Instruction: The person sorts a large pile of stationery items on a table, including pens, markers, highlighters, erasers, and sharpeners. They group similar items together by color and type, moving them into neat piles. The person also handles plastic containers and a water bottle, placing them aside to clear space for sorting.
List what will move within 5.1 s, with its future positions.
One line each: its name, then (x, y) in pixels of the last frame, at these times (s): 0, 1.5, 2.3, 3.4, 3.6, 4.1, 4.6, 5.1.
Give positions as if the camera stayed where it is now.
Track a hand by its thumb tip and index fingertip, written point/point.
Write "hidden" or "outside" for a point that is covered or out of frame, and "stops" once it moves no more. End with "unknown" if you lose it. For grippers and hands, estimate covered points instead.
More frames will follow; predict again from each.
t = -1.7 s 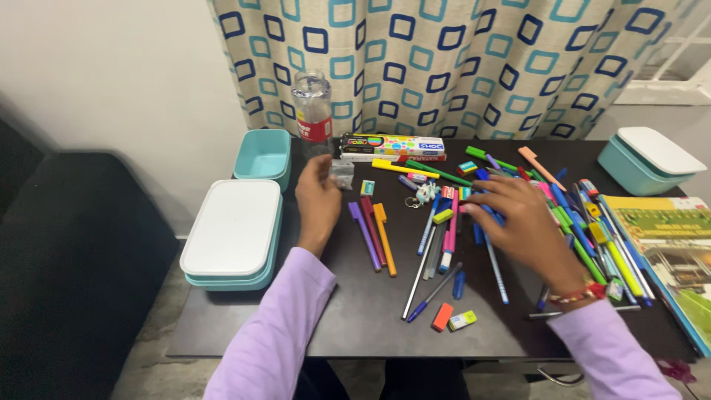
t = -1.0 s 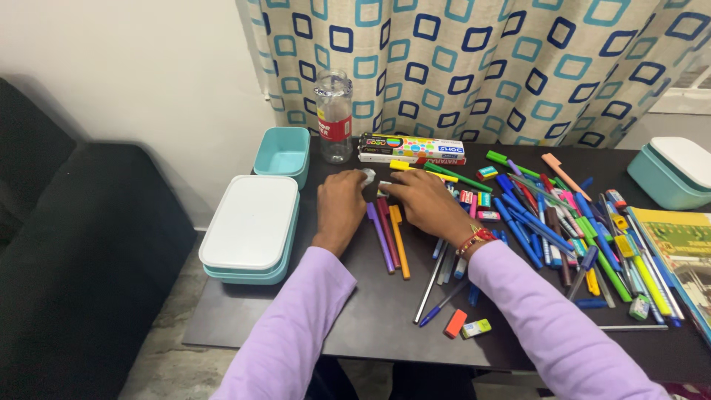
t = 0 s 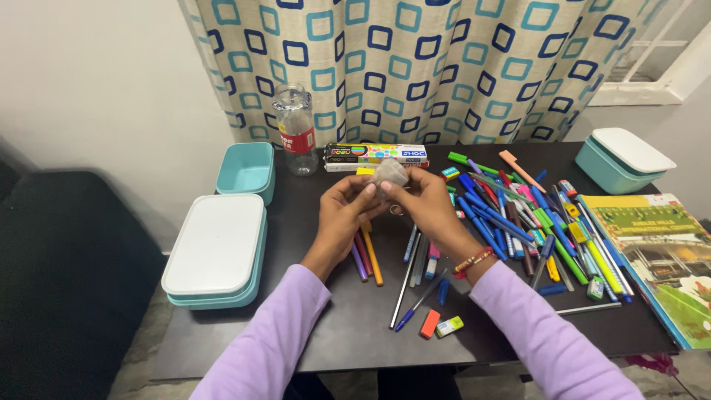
small clear plastic packet: (390, 173) (546, 144) hidden (547, 148) stops
white and teal toy keychain: (398, 208) (398, 208) (398, 208) hidden hidden (398, 208) (461, 180) (657, 210)
left hand: (369, 186)/(374, 180) (369, 173)/(373, 169) (341, 169)/(346, 166) (365, 201)/(357, 181) (367, 203)/(359, 182) stops
right hand: (384, 185)/(382, 178) (556, 147)/(566, 142) (530, 147)/(532, 135) (385, 201)/(386, 183) (392, 209)/(398, 189) (399, 218)/(402, 210) (474, 165)/(468, 166) (673, 194)/(664, 196)

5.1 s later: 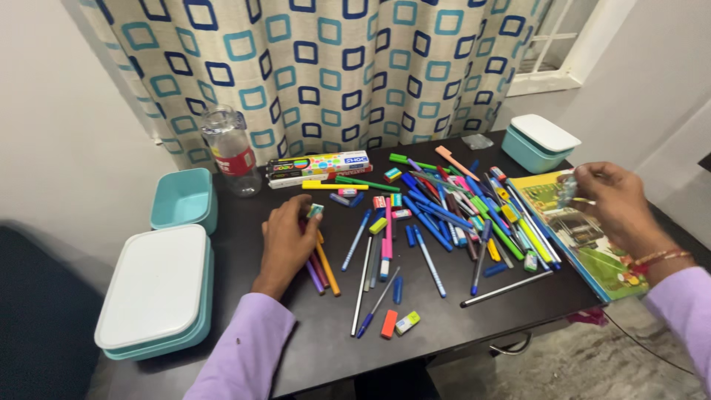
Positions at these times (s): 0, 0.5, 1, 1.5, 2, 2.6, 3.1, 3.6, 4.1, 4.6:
white and teal toy keychain: (567, 189) (600, 183) (582, 185) (582, 185) (582, 185) (582, 185) (582, 185) (582, 185) (582, 185) hidden
left hand: (318, 217)/(309, 198) (318, 213)/(309, 195) (316, 211)/(307, 194) (313, 210)/(304, 193) (310, 212)/(300, 194) (312, 230)/(321, 221) (312, 264)/(324, 249) (282, 228)/(279, 218) (302, 206)/(294, 202) (281, 203)/(274, 199)
right hand: (583, 172)/(576, 174) (589, 168)/(592, 173) (594, 160)/(601, 162) (506, 167)/(509, 165) (364, 193)/(369, 192) (364, 196)/(370, 195) (366, 196)/(371, 195) (367, 194)/(372, 195) (365, 195)/(368, 192) (355, 210)/(357, 191)

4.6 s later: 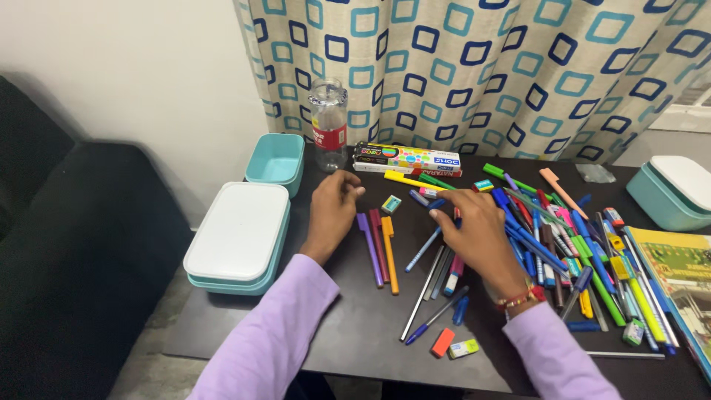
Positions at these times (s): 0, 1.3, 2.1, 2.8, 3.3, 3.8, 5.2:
yellow marker: (417, 182) (418, 195) (384, 211) (339, 208) (347, 208) (350, 213) (338, 218)
left hand: (360, 189)/(354, 183) (366, 178)/(361, 173) (370, 180)/(375, 178) (334, 172)/(353, 175) (345, 172)/(358, 180) (351, 183)/(362, 176) (350, 192)/(343, 197)
right hand: (434, 216)/(441, 197) (425, 181)/(414, 181) (388, 202)/(386, 199) (411, 216)/(419, 205) (433, 195)/(439, 187) (405, 211)/(410, 201) (382, 245)/(395, 236)

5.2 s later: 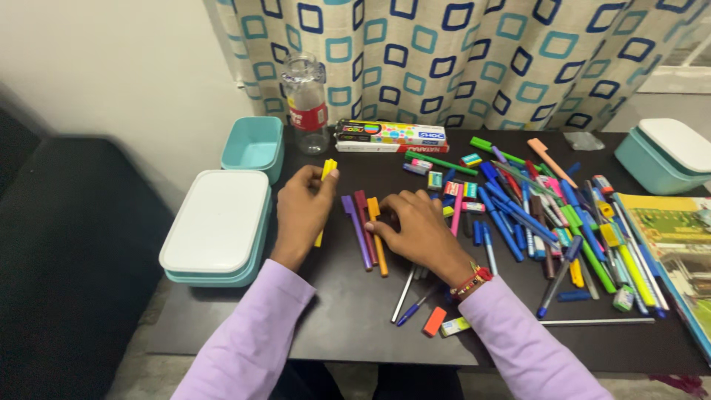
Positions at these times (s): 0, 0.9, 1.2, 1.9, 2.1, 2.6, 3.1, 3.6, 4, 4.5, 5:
yellow marker: (324, 200) (327, 212) (324, 210) (330, 194) (327, 189) (332, 197) (354, 203) (354, 202) (373, 213) stops
orange marker: (379, 237) (397, 215) (408, 190) (398, 197) (399, 195) (388, 205) (374, 220) (372, 224) (383, 214) stops
left hand: (335, 172)/(328, 178) (330, 193)/(318, 188) (329, 195)/(324, 190) (333, 192)/(324, 192) (330, 185)/(321, 183) (342, 175)/(333, 167) (351, 177)/(356, 168) (350, 175)/(351, 168) (368, 185)/(371, 180) (372, 188)/(376, 187) (370, 185)/(372, 177)
right hand: (372, 225)/(386, 215) (385, 205)/(391, 185) (409, 173)/(400, 172) (404, 181)/(396, 177) (404, 181)/(396, 176) (388, 191)/(389, 179) (372, 208)/(370, 191) (368, 213)/(364, 190) (376, 203)/(375, 179) stops

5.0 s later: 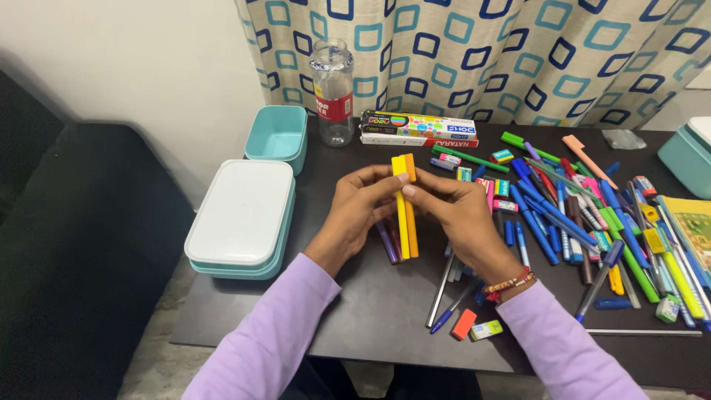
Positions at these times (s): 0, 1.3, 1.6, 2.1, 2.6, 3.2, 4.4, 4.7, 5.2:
yellow marker: (401, 208) (381, 191) (377, 190) (373, 187) (380, 195) (386, 203) (380, 203) (380, 206) (375, 197)
orange marker: (411, 207) (390, 189) (386, 187) (382, 184) (390, 193) (396, 201) (389, 201) (388, 202) (384, 194)
maroon marker: (396, 240) (402, 207) (418, 184) (399, 202) (400, 202) (403, 201) (393, 198) (392, 200) (387, 192)
left hand: (402, 179)/(402, 169) (369, 158)/(369, 142) (368, 157)/(367, 140) (362, 154)/(359, 140) (377, 162)/(375, 145) (384, 169)/(383, 153) (376, 167)/(381, 151) (376, 167)/(382, 152) (366, 162)/(367, 140)
right hand: (409, 194)/(408, 170) (405, 213)/(406, 202) (418, 186)/(418, 176) (402, 199)/(392, 197) (401, 199)/(391, 195) (402, 197)/(394, 191) (389, 207)/(379, 191) (388, 208)/(377, 193) (392, 201)/(383, 184)

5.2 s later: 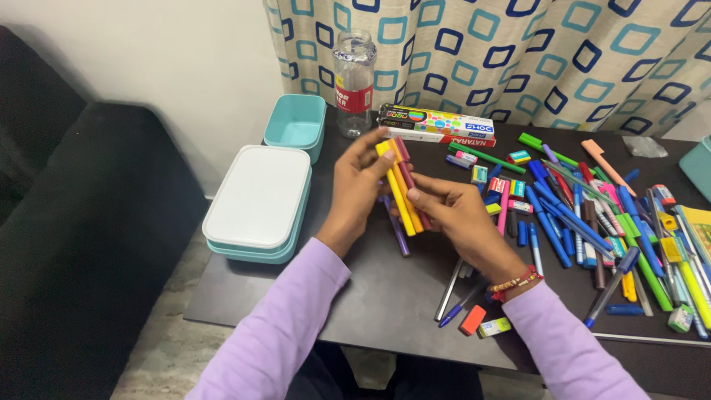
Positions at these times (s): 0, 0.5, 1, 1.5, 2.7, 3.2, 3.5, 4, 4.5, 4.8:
yellow marker: (397, 190) (370, 183) (384, 192) (391, 193) (400, 208) (381, 188) (378, 192) (357, 152) (348, 149) (350, 146)
orange marker: (405, 188) (378, 181) (393, 190) (400, 191) (408, 207) (387, 186) (384, 192) (365, 152) (356, 150) hidden
maroon marker: (413, 184) (385, 177) (401, 188) (408, 189) (417, 207) (394, 185) (390, 192) (370, 152) (362, 151) hidden
purple marker: (397, 230) (397, 198) (439, 196) (426, 208) (427, 204) (400, 182) (395, 189) (377, 162) (368, 154) (370, 149)
left hand: (390, 154)/(392, 132) (363, 148)/(366, 133) (386, 156)/(389, 139) (391, 157)/(393, 144) (406, 171)/(416, 158) (377, 155)/(358, 131) (395, 173)/(375, 141) (385, 182)/(372, 165) (365, 177)/(359, 162) (385, 170)/(382, 148)
right hand: (414, 194)/(404, 177) (402, 217)/(405, 199) (440, 199)/(437, 182) (425, 213)/(418, 200) (424, 202)/(419, 194) (413, 213)/(404, 199) (402, 214)/(403, 207) (425, 189)/(424, 189) (462, 170)/(459, 170) (503, 152)/(498, 154)

